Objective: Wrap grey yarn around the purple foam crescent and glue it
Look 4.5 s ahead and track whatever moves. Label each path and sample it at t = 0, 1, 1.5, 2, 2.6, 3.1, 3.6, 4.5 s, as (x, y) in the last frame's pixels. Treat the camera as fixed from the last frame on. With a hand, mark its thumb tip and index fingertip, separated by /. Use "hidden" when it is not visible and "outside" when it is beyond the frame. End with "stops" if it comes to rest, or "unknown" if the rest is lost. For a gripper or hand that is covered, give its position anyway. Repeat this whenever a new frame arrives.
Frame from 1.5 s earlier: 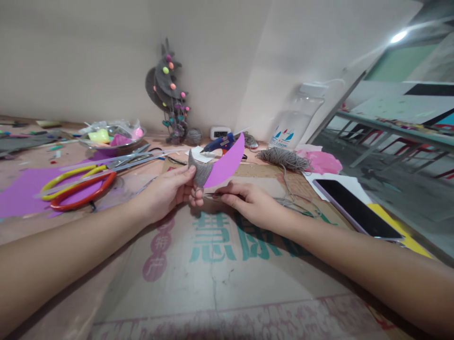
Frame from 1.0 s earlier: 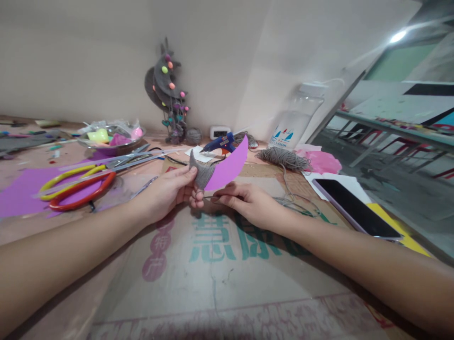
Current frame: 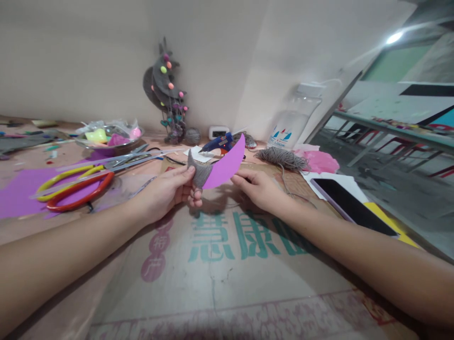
purple foam crescent partly wrapped in grey yarn: (216, 173) (225, 183) (222, 189) (218, 186) (220, 189) (222, 183) (220, 187) (207, 177)
blue hot glue gun: (220, 144) (220, 144) (220, 144) (220, 144) (220, 144) (220, 144) (221, 143) (263, 179)
left hand: (196, 170)/(197, 182) (203, 176)/(208, 187) (203, 173)/(199, 185) (205, 171)/(201, 182) (207, 174)/(202, 184) (206, 173)/(202, 183) (208, 176)/(202, 185) (196, 170)/(192, 177)
right hand: (230, 180)/(223, 186) (204, 204)/(201, 199) (247, 156)/(243, 173) (244, 160)/(235, 170) (244, 160)/(236, 169) (255, 151)/(248, 150) (225, 154)/(227, 149) (249, 186)/(250, 188)

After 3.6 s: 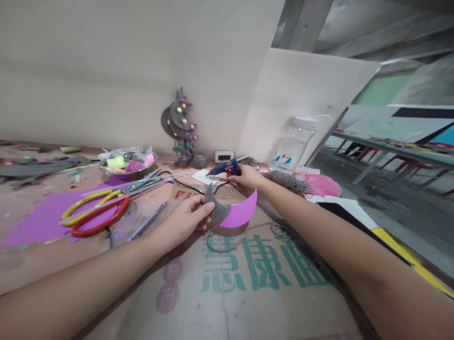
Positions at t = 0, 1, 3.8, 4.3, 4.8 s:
purple foam crescent partly wrapped in grey yarn: (228, 214) (216, 204) (233, 211) (233, 218) (216, 201)
blue hot glue gun: (226, 168) (268, 210) hidden (292, 212) (277, 200)
left hand: (217, 204)/(211, 212) (206, 197)/(202, 204) (223, 218)/(219, 230) (213, 200)/(210, 215) (208, 194)/(201, 205)
right hand: (229, 177)/(231, 172) (255, 214)/(256, 215) unknown

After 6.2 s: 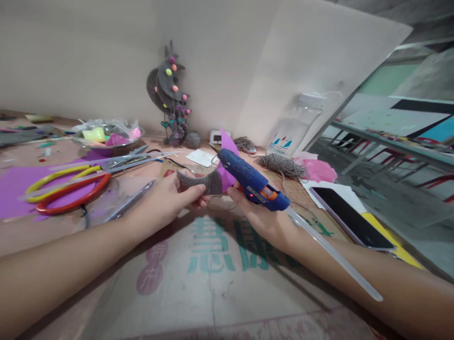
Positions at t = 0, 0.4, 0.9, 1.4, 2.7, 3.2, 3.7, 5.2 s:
purple foam crescent partly wrapped in grey yarn: (218, 180) (220, 181) (220, 183) (214, 178) (217, 182) (209, 175) (203, 171) (205, 174)
blue hot glue gun: (250, 179) (246, 180) (242, 181) (262, 178) (239, 192) (277, 162) (250, 193) (244, 196)
left hand: (210, 186)/(209, 197) (211, 188)/(208, 195) (212, 190)/(205, 192) (202, 179)/(199, 184) (206, 186)/(204, 193) (199, 173)/(193, 183) (192, 168)/(189, 175) (193, 170)/(190, 177)
right hand: (228, 185)/(236, 186) (229, 190)/(232, 187) (229, 189)/(231, 188) (239, 183)/(245, 183) (230, 203)/(230, 194) (261, 169)/(256, 177) (234, 203)/(244, 205) (230, 204)/(238, 205)

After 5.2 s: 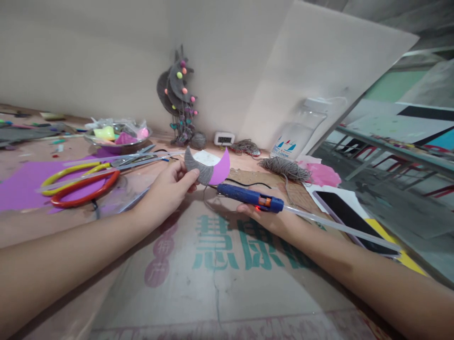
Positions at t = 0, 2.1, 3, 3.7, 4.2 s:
purple foam crescent partly wrapped in grey yarn: (211, 174) (213, 177) (216, 177) (221, 184) (214, 169)
blue hot glue gun: (248, 196) hidden (278, 165) (226, 144) (225, 150)
left hand: (200, 170)/(197, 177) (202, 171)/(200, 180) (203, 172)/(202, 180) (209, 177)/(209, 182) (206, 171)/(202, 169)

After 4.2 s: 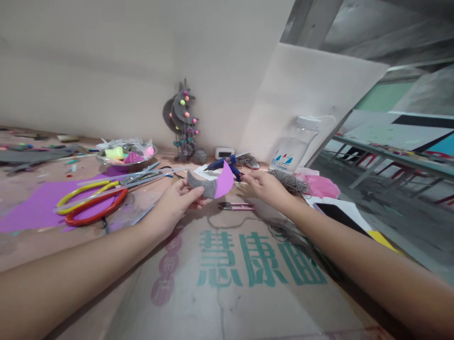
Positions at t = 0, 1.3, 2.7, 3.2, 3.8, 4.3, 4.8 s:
purple foam crescent partly wrapped in grey yarn: (215, 186) (223, 209) (228, 220) (228, 221) (228, 220) (227, 214) (222, 220)
loose strand of grey yarn: (216, 222) (231, 202) (236, 205) (236, 207) (237, 208) (232, 211) (231, 213)
left hand: (208, 188)/(204, 186) (220, 218)/(215, 201) (224, 229)/(222, 212) (218, 228)/(219, 217) (218, 228)/(217, 218) (213, 224)/(213, 213) (214, 204)/(215, 184)
right hand: (241, 177)/(239, 183) (242, 193)/(244, 198) (244, 195)/(248, 198) (245, 195)/(249, 199) (246, 199)/(249, 202) (241, 207)/(243, 209) (238, 209)/(242, 213)

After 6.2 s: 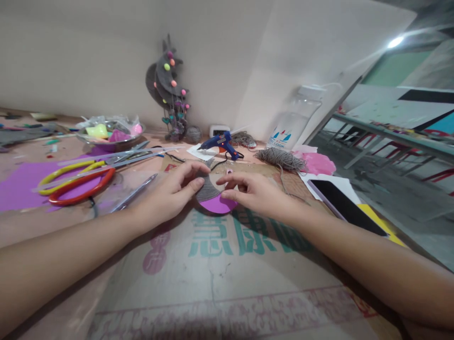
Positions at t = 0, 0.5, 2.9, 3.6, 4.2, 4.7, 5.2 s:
purple foam crescent partly wrapped in grey yarn: (213, 198) (216, 186) (212, 197) (211, 200) (215, 200) (212, 197) (211, 199)
loose strand of grey yarn: (221, 193) (224, 180) (221, 187) (215, 195) (238, 166) (220, 187) (218, 190)
left hand: (204, 179)/(208, 172) (206, 198)/(219, 176) (207, 180)/(209, 169) stops
right hand: (220, 194)/(216, 186) (228, 180)/(223, 180) (224, 183)/(222, 186) (219, 197)/(215, 193) (249, 156)/(248, 170) (222, 190)/(218, 191) (220, 194)/(220, 195)

